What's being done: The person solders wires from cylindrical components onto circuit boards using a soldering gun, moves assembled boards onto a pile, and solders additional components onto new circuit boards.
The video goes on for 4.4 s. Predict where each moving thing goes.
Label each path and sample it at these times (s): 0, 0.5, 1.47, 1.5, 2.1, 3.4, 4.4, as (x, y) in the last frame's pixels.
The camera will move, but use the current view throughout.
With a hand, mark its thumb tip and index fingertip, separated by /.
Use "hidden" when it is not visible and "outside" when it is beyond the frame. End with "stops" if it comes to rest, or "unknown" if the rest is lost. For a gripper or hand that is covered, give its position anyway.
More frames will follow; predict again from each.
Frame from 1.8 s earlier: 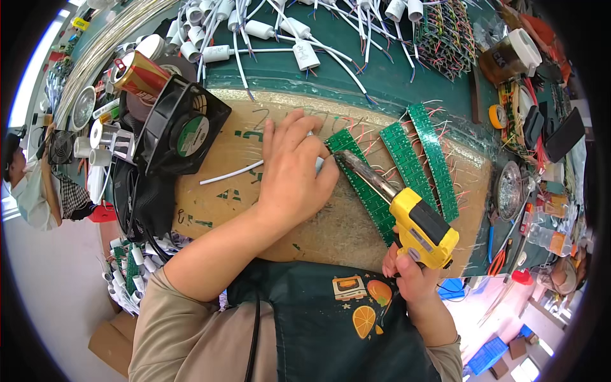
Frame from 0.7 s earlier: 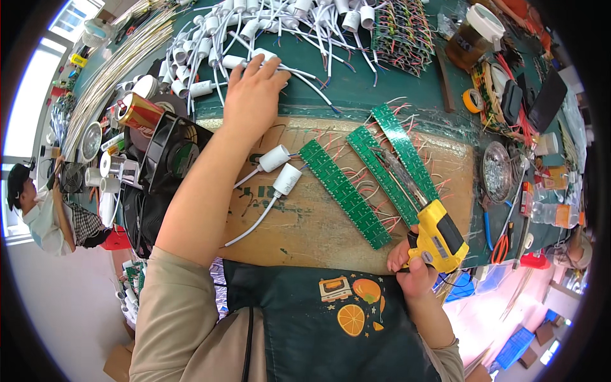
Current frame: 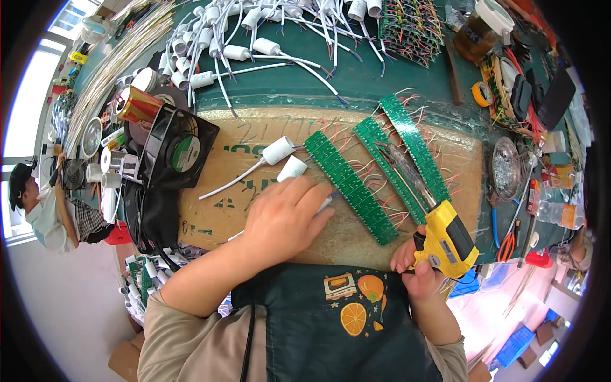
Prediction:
yellow soldering gun: (445, 232) (423, 229) (410, 235) (410, 235) (409, 234) (409, 227) (430, 229)
white cylindrical component with cable: (292, 169) (291, 153) (297, 158) (296, 158) (298, 156) hidden hidden
white cylindrical component with cable: (324, 203) (300, 177) hidden hidden hidden hidden hidden
left hand: (327, 213)/(328, 193) (312, 185)/(317, 174) (310, 176)/(313, 165) stops
right hand: (420, 266)/(416, 221) (399, 264)/(391, 221) (386, 270)/(385, 262) (386, 269)/(385, 262) (384, 268)/(387, 240) (384, 260)/(384, 247) (407, 263)/(404, 223)

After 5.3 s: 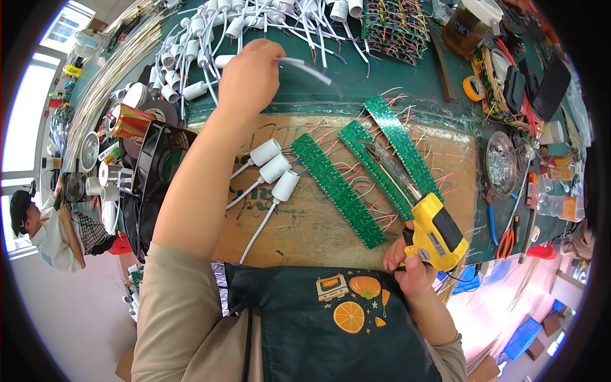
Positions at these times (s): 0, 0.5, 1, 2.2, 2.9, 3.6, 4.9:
yellow soldering gun: (434, 226) (438, 226) (442, 226) (441, 226) (433, 232) (407, 241) (407, 242)
white cylindrical component with cable: (285, 185) (285, 185) (285, 185) (318, 204) (292, 187) hidden hidden
white cylindrical component with cable: (272, 60) (327, 97) (324, 212) (299, 146) stops
left hand: (272, 65)/(280, 56) (283, 197)/(289, 194) (283, 234)/(290, 221) (323, 209)/(323, 192) (307, 191)/(311, 182) stops
right hand: (411, 261)/(406, 218) (416, 259)/(408, 218) (418, 258)/(412, 217) (414, 260)/(412, 216) (409, 266)/(405, 223) (380, 276)/(383, 244) (382, 275)/(384, 254)

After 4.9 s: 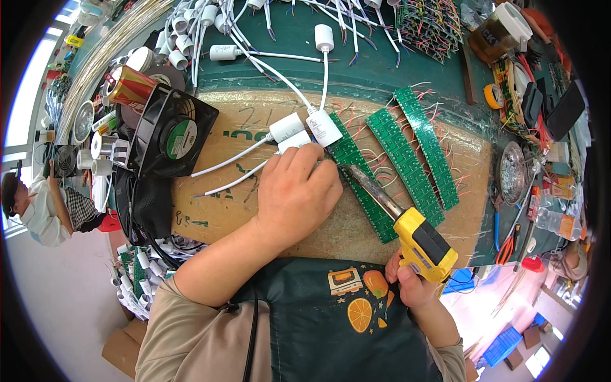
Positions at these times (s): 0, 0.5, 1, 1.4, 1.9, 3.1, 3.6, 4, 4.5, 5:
yellow soldering gun: (419, 239) (419, 239) (421, 239) (417, 238) (442, 241) (438, 243) (438, 243) (441, 243) stops
white cylindrical component with cable: (324, 37) (324, 37) (324, 37) (324, 37) (324, 37) (324, 37) (324, 37) (324, 37) (326, 25) (327, 86)
left hand: (326, 175)/(327, 170) (327, 175)/(327, 171) (328, 175)/(328, 171) (327, 175)/(327, 171) (329, 174)/(330, 171) (324, 176)/(326, 169) (300, 178)/(302, 153) (324, 127)/(320, 98) (332, 36)/(320, 12) unknown
right hand: (393, 271)/(394, 249) (392, 272)/(395, 240) (393, 273)/(395, 239) (392, 270)/(395, 244) (416, 270)/(416, 239) (412, 282)/(407, 226) (410, 281)/(409, 226) (414, 277)/(406, 245) (411, 278)/(413, 225) (413, 279)/(415, 223)

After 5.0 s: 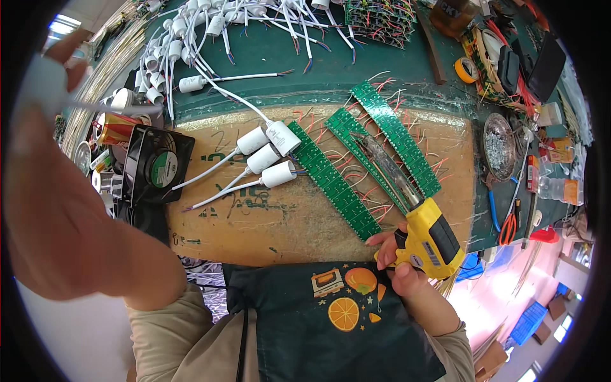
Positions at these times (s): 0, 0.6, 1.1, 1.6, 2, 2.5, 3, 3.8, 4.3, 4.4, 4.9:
yellow soldering gun: (430, 232) (430, 231) (429, 231) (429, 232) (416, 241) (412, 251) (412, 248) (411, 245) stops
white cylindrical component with cable: (288, 98) (298, 190) (299, 196) (305, 196) (302, 192) (304, 191) stops
right hand: (399, 274)/(396, 218) (401, 273)/(398, 216) (400, 273)/(396, 215) (399, 273)/(397, 217) (391, 280)/(385, 245) (384, 288)/(384, 268) (387, 280)/(387, 274) (386, 276)/(388, 274) stops

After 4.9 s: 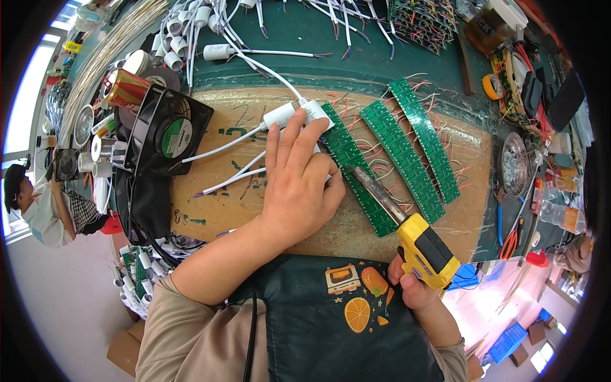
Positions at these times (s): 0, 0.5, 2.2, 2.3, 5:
right hand: (398, 275)/(397, 270) (396, 273)/(394, 266) (389, 277)/(393, 249) (389, 276)/(393, 248) (395, 284)/(396, 246)

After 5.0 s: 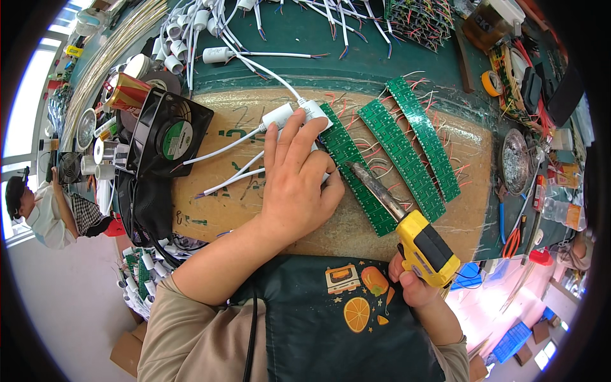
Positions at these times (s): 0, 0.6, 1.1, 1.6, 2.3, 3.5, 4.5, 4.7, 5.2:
yellow soldering gun: (422, 243) (423, 243) (433, 242) (525, 237) (530, 234) (474, 226) (463, 220) (461, 218) (461, 212)
white cylindrical component with cable: hidden hidden (325, 178) (313, 180) (305, 182) (335, 170) hidden hidden hidden
bunch of white cabled components: hidden hidden hidden hidden hidden outside outside outside (304, 16)
right hand: (396, 283)/(397, 245) (395, 272)/(396, 268) (406, 270)/(404, 264) (502, 258)/(507, 216) (513, 237)/(516, 222) (452, 253)/(451, 211) (441, 246)/(443, 214) (436, 244)/(441, 213) (438, 237)/(441, 208)

